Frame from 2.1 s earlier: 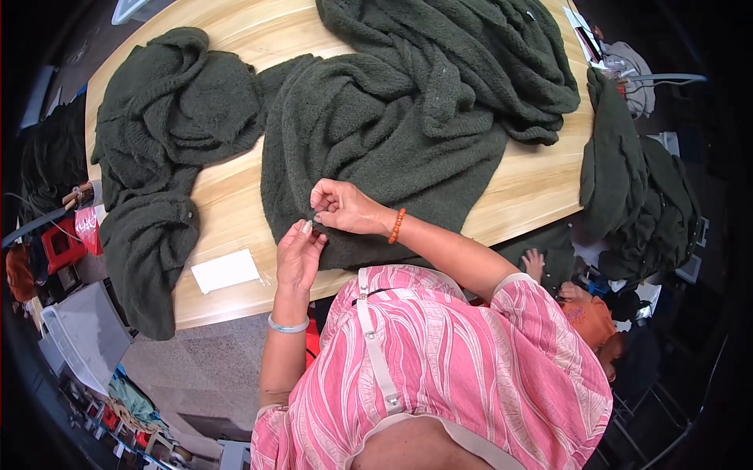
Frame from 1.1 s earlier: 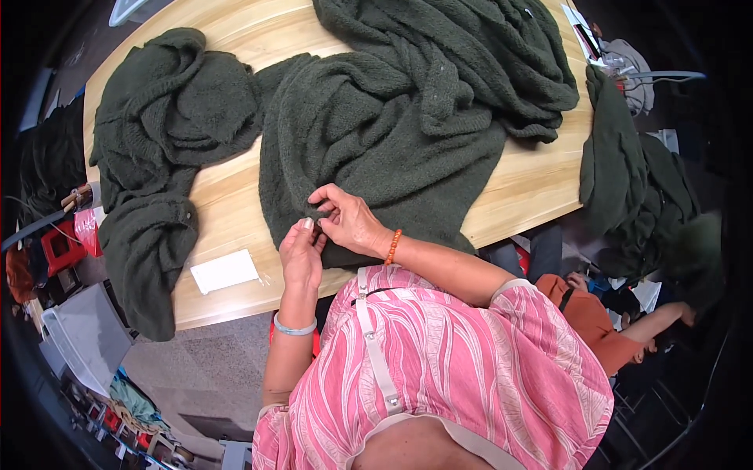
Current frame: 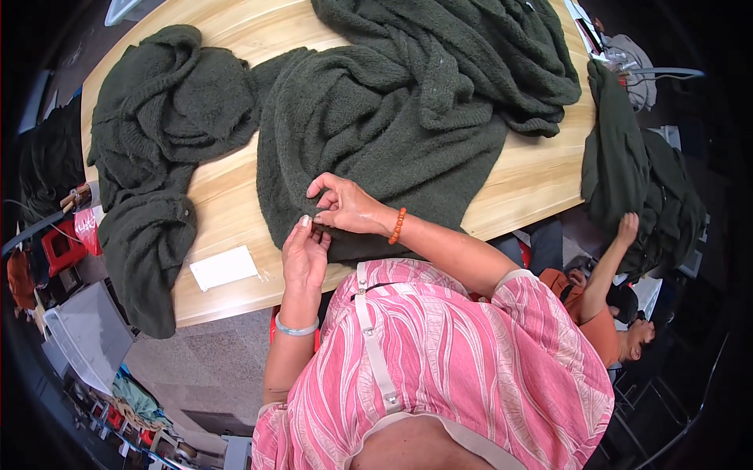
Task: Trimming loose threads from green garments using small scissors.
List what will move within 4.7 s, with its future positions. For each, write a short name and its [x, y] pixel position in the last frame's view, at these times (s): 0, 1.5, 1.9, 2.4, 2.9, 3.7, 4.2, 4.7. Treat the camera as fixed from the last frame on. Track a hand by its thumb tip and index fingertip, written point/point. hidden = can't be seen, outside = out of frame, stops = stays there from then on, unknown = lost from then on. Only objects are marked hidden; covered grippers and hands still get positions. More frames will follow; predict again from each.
dark green buttoned cardigan: [367, 150] [367, 150] [367, 149] [364, 148] [363, 148] [361, 146] [353, 144] [354, 143]
right hand: [318, 220]/[314, 196] [318, 216]/[311, 207] [320, 218]/[320, 215] [321, 223]/[322, 218] [319, 219]/[315, 213] [319, 231]/[319, 224] [323, 228]/[319, 221] [327, 227]/[326, 218]

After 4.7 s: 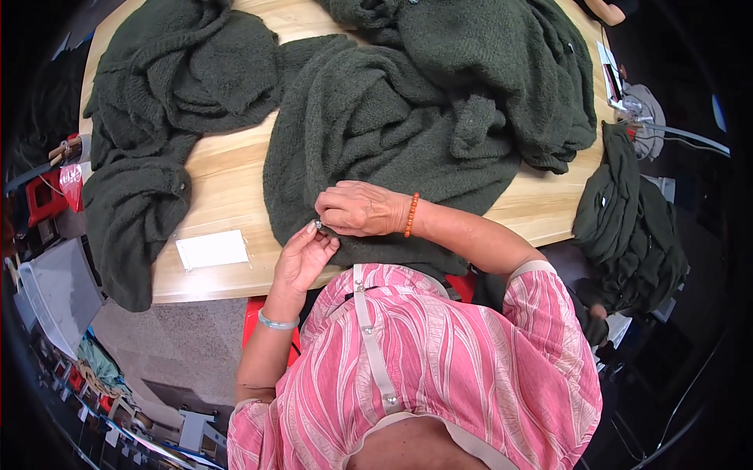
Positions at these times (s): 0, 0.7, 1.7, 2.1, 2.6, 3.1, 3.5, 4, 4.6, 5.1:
dark green buttoned cardigan: [376, 147] [376, 141] [376, 146] [375, 152] [367, 162] [365, 158] [375, 154] [379, 159] [215, 206] [275, 180]
left hand: [311, 228]/[317, 222] [311, 222]/[322, 216] [321, 219]/[324, 214] [313, 250]/[305, 231] [272, 266]/[263, 255] [274, 278]/[262, 264] [285, 276]/[264, 249] [311, 258]/[303, 236] [259, 253]/[198, 146] [279, 166]/[315, 154]
right hand: [334, 228]/[336, 220] [338, 231]/[333, 222] [345, 227]/[348, 220] [362, 208]/[361, 194] [385, 205]/[379, 189] [303, 195]/[310, 201] [341, 156]/[349, 159] [352, 232]/[334, 170] [208, 223]/[185, 189] [331, 281]/[302, 201]

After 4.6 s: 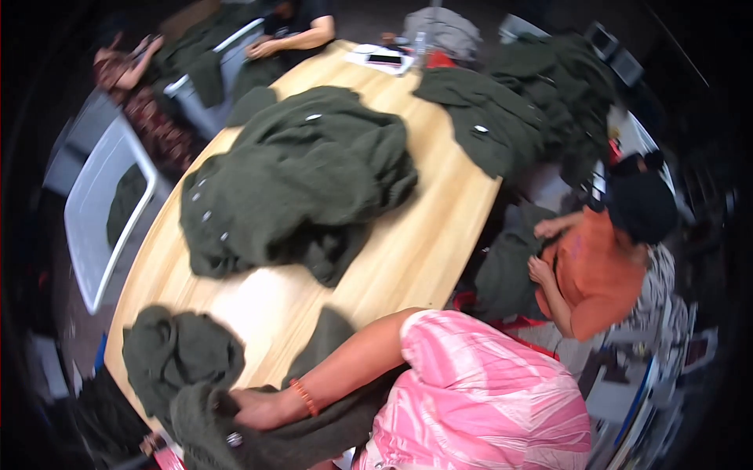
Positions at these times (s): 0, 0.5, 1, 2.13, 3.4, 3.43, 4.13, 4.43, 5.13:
dark green buttoned cardigan: [277, 423] [298, 381] [271, 269] [120, 207] [120, 207] [120, 207] [120, 207] hidden hidden
dark green buttoned cardigan: [188, 350] [188, 350] [188, 350] [163, 367] [258, 308] [252, 313] [310, 338] [305, 350] [291, 358]
left hand: [245, 422]/[203, 399] [251, 382]/[268, 361] [245, 424]/[260, 411] [194, 396]/[170, 390] [67, 334]/[59, 311] [90, 362]/[82, 340] [331, 427]/[330, 422] [326, 437]/[324, 431] [258, 412]/[237, 413]
right hand: [226, 424]/[212, 418] [310, 416]/[271, 390] [167, 309]/[163, 310] [118, 364]/[115, 359] [388, 333]/[381, 302] [383, 365]/[369, 339] [389, 379]/[375, 364] [342, 284]/[323, 279] [214, 318]/[203, 314]

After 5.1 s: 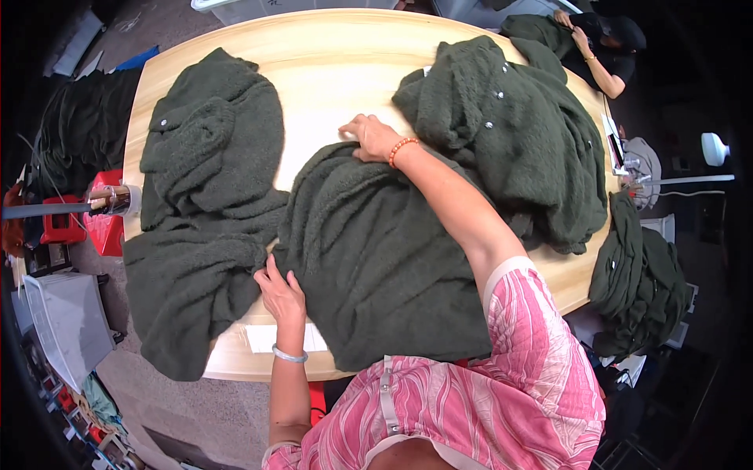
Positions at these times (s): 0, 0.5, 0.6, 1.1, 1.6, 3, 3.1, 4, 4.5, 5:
dark green buttoned cardigan: [382, 258] [411, 271] [425, 265] [428, 255] [428, 254] [435, 256] [434, 256] [431, 257] [431, 256] [438, 258]
left hand: [289, 275]/[267, 258] [280, 280]/[268, 266] [277, 282]/[269, 268] [346, 295]/[344, 289] [338, 274]/[327, 265] [348, 292]/[341, 287] [345, 276]/[330, 271] [359, 280]/[355, 289] [358, 292]/[356, 298] [362, 305]/[365, 291]
right hand: [355, 149]/[345, 130] [399, 158]/[398, 147] [435, 135]/[432, 125] [473, 234]/[467, 229] [365, 298]/[363, 288] [367, 300]/[366, 288] [369, 301]/[367, 287] [377, 296]/[373, 283] [374, 301]/[370, 287] [374, 304]/[372, 290]

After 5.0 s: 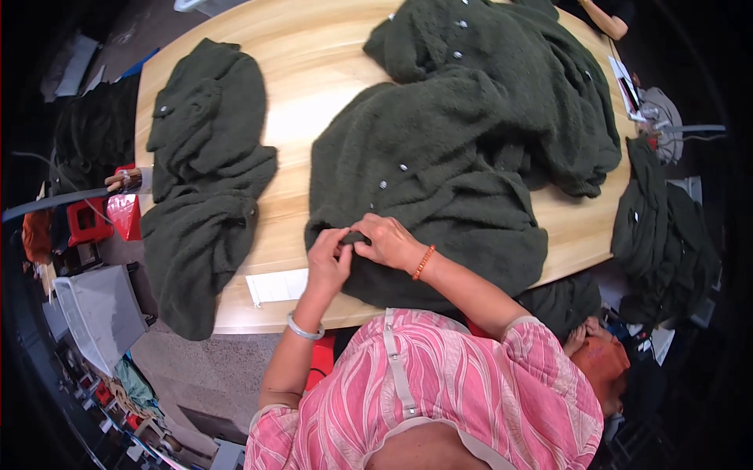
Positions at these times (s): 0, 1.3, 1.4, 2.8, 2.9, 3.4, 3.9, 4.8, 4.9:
left hand: [347, 246]/[348, 231] [339, 241]/[341, 237] [339, 242]/[341, 238] [362, 258]/[359, 235] [361, 253]/[356, 242] [354, 250]/[354, 245] [362, 227]/[360, 225] [358, 237]/[361, 233] [358, 239]/[360, 234]
right hand: [359, 244]/[358, 231] [360, 245]/[355, 239] [358, 246]/[355, 242] [367, 247]/[368, 242] [367, 247]/[367, 242] [367, 251]/[368, 248] [369, 248]/[370, 241] [369, 239]/[368, 230] [369, 240]/[368, 232]

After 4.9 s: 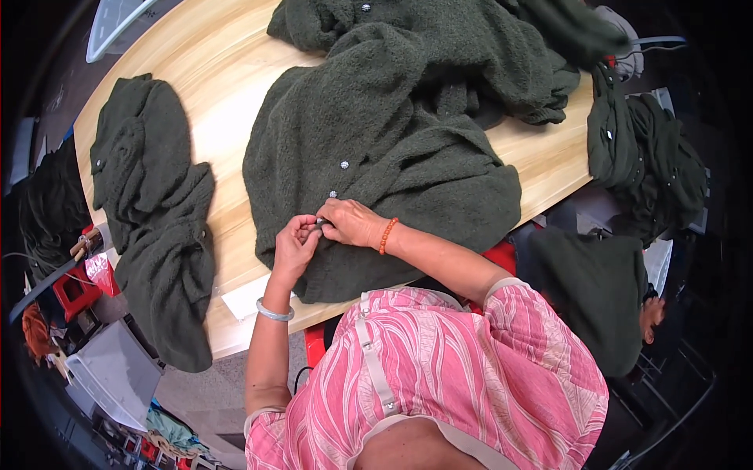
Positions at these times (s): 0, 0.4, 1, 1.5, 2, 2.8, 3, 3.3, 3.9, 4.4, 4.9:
left hand: [316, 229]/[317, 224] [310, 227]/[312, 225] [309, 225]/[312, 225] [309, 226]/[312, 224] [309, 230]/[311, 229] [307, 232]/[307, 232] [309, 235]/[309, 234] [298, 246]/[295, 243] [333, 239]/[331, 237] [327, 243]/[324, 237] [322, 219]/[323, 218]
right hand: [327, 227]/[325, 219] [328, 228]/[322, 221] [326, 228]/[321, 224] [329, 227]/[323, 224] [331, 233]/[326, 230] [321, 234]/[326, 232] [318, 235]/[328, 234] [342, 228]/[345, 222] [337, 225]/[341, 228] [344, 234]/[341, 229] [340, 236]/[339, 228]

